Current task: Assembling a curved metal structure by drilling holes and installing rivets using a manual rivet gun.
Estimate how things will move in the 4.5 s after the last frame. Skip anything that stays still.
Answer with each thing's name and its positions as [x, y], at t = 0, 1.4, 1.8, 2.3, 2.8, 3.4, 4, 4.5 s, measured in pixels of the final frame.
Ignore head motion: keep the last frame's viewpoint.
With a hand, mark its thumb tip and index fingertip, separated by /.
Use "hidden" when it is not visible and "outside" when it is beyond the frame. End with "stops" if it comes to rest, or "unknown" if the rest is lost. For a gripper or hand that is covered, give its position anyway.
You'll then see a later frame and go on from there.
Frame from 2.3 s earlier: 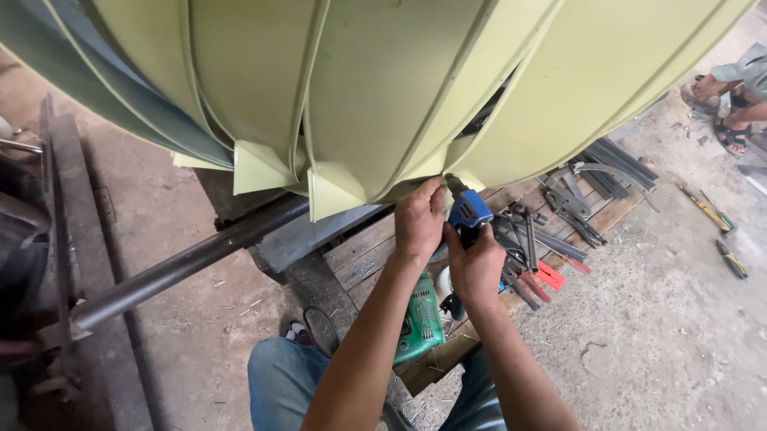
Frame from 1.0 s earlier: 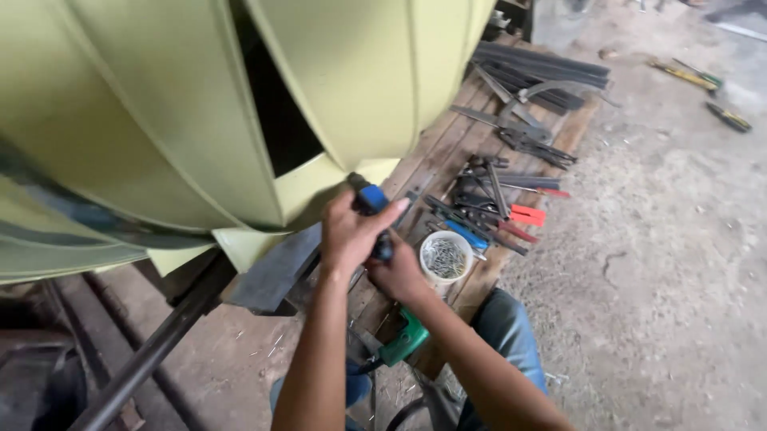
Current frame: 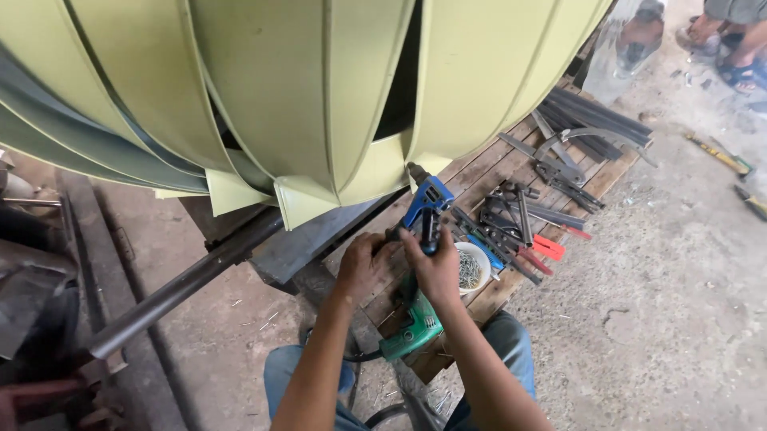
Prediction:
blue manual rivet gun: [425, 211] [414, 218] [360, 294] [363, 318] [366, 305] [364, 322] [357, 345] [368, 333]
left hand: [394, 244]/[389, 243] [368, 244]/[354, 242] [370, 332]/[360, 337] [370, 356]/[360, 367] [374, 344]/[358, 357] [388, 372]/[364, 365] [368, 390]/[348, 388] [361, 369]/[346, 364]
right hand: [405, 235]/[417, 235] [404, 212]/[395, 218] [351, 312]/[348, 306] [385, 317]/[368, 347] [384, 312]/[356, 336] [382, 343]/[364, 373] [454, 262]/[452, 259] [425, 291]/[427, 286]

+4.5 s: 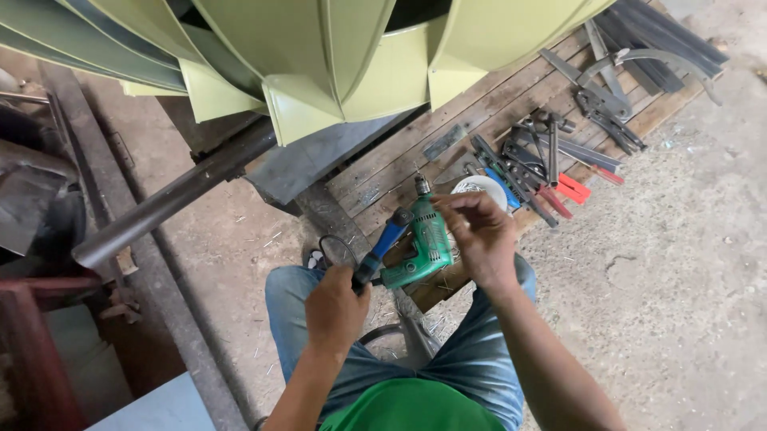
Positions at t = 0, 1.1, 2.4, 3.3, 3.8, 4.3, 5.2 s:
blue manual rivet gun: [378, 253] [368, 256] [496, 211] [510, 209] stops
pale green curved metal turbine structure: [306, 50] [306, 50] [306, 50] [407, 20] [442, 25] [434, 23] [340, 16]
left hand: [368, 286]/[353, 279] [356, 294]/[339, 281] [458, 259]/[446, 248] [297, 173]/[295, 156] [312, 176]/[319, 184] [391, 146]/[395, 143] [427, 119]/[428, 119]
right hand: [444, 212]/[448, 206] [398, 231]/[401, 228] [506, 230]/[517, 217] [345, 147]/[350, 131] [391, 161]/[413, 130] [420, 145]/[431, 138] [430, 117]/[468, 91]

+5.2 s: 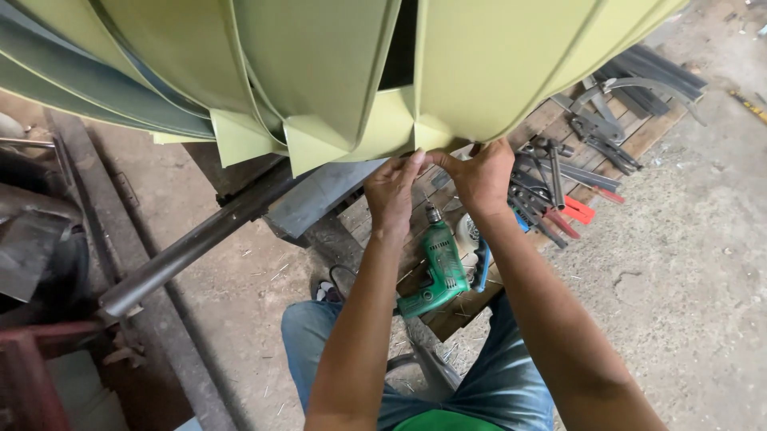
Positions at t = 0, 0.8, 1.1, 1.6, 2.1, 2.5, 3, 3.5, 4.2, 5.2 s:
green electric drill: [442, 267] [442, 267] [442, 267] [442, 267] [442, 267] [442, 267] [442, 267] [442, 267] [440, 264] [482, 261]
pale green curved metal turbine structure: [330, 69] [340, 73] [343, 74] [345, 73] [355, 80] [355, 82] [355, 81] [334, 90] [340, 75] [347, 60]
left hand: [419, 155]/[419, 155] [409, 145]/[415, 141] [408, 145]/[415, 140] [408, 147]/[417, 140] [404, 148]/[422, 145] [408, 151]/[415, 147] [408, 150]/[408, 147] [413, 147]/[406, 145] [418, 148]/[415, 151] [419, 146]/[419, 146]
right hand: [422, 156]/[456, 130] [425, 145]/[463, 124] [425, 148]/[461, 124] [426, 156]/[445, 134] [427, 144]/[460, 123] [422, 145]/[458, 125] [420, 145]/[451, 128] [435, 180]/[474, 153] [426, 284]/[437, 282] [471, 294]/[506, 253]

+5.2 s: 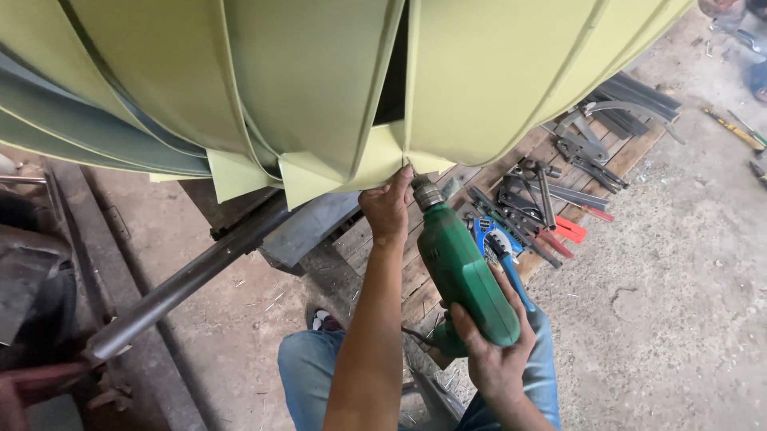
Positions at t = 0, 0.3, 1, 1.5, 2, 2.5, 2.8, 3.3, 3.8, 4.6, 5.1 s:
blue manual rivet gun: [495, 245] [495, 245] [495, 245] [495, 245] [495, 245] [495, 245] [495, 245] [474, 252] [427, 213] [407, 197] [428, 213]
green electric drill: [467, 278] [460, 274] [422, 258] [440, 268] [455, 307] [419, 269] [422, 290] stops
pale green curved metal turbine structure: [336, 86] [336, 88] [350, 82] [340, 90] [322, 106] [320, 82] [333, 94] [325, 89] [335, 86] [313, 70] [313, 70]
left hand: [405, 167]/[405, 166] [407, 166]/[407, 169] [404, 170]/[407, 172] [399, 172]/[402, 185] [402, 170]/[400, 170] [398, 178]/[396, 176] [403, 173]/[400, 171] [401, 174]/[398, 175] [402, 174]/[399, 172] [452, 190]/[421, 199] [443, 205]/[429, 206]
right hand: [458, 311]/[491, 269] [451, 308]/[486, 268] [412, 304]/[456, 259] [426, 293]/[464, 253] [450, 306]/[459, 290] [435, 267]/[422, 270] [436, 291]/[461, 277] [458, 263]/[490, 250] [414, 216]/[428, 206] [415, 229]/[425, 223] [423, 256]/[432, 219]

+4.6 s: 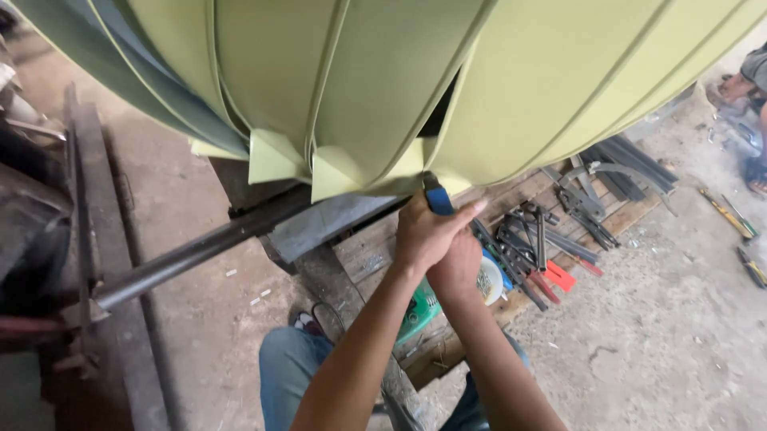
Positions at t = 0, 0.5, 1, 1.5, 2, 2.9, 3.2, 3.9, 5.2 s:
blue manual rivet gun: [439, 204] [450, 221] [447, 223] [449, 216] [459, 267] [382, 319] [347, 331] [360, 351] [418, 345]
left hand: [477, 206]/[445, 210] [465, 219]/[451, 218] [460, 216]/[447, 217] [465, 215]/[448, 214] [469, 287]/[453, 256] [391, 359]/[371, 345] [353, 381]/[333, 379] [357, 397]/[335, 386] [393, 380]/[380, 363]
right hand: [430, 240]/[440, 235] [433, 266]/[447, 233] [441, 264]/[457, 224] [444, 270]/[466, 228] [430, 296]/[438, 280] [406, 337]/[367, 343] [471, 286]/[472, 280] [506, 282]/[513, 278] [464, 330]/[447, 323]

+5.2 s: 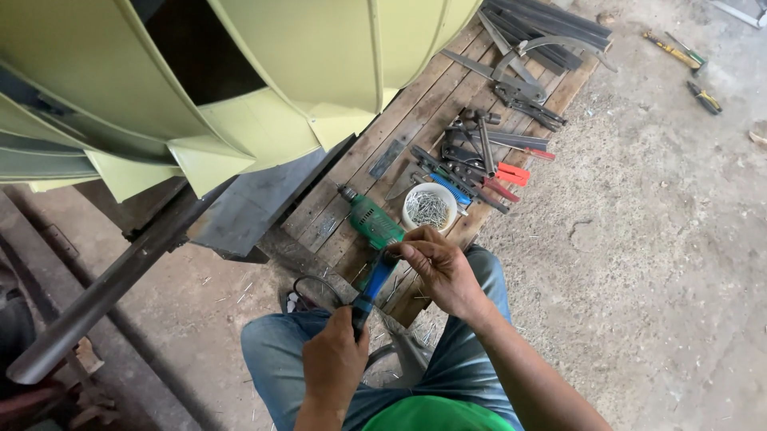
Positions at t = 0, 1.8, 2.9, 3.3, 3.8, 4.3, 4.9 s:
blue manual rivet gun: [375, 285] [373, 313] [473, 237] [458, 216] [415, 198] stops
pale green curved metal turbine structure: [222, 81] [222, 81] [222, 81] [222, 81] [215, 28] [231, 20] [238, 22]
left hand: [367, 325]/[350, 314] [367, 387]/[352, 369] [378, 299]/[369, 292] [226, 279]/[258, 279] [252, 173]/[276, 159] [272, 148]/[279, 140] [286, 166]/[286, 146]
right hand: [402, 255]/[389, 255] [393, 303]/[395, 254] [444, 244]/[449, 218] [446, 212]/[461, 197] [400, 102]/[373, 98] [397, 85]/[378, 83] [396, 124]/[390, 128]

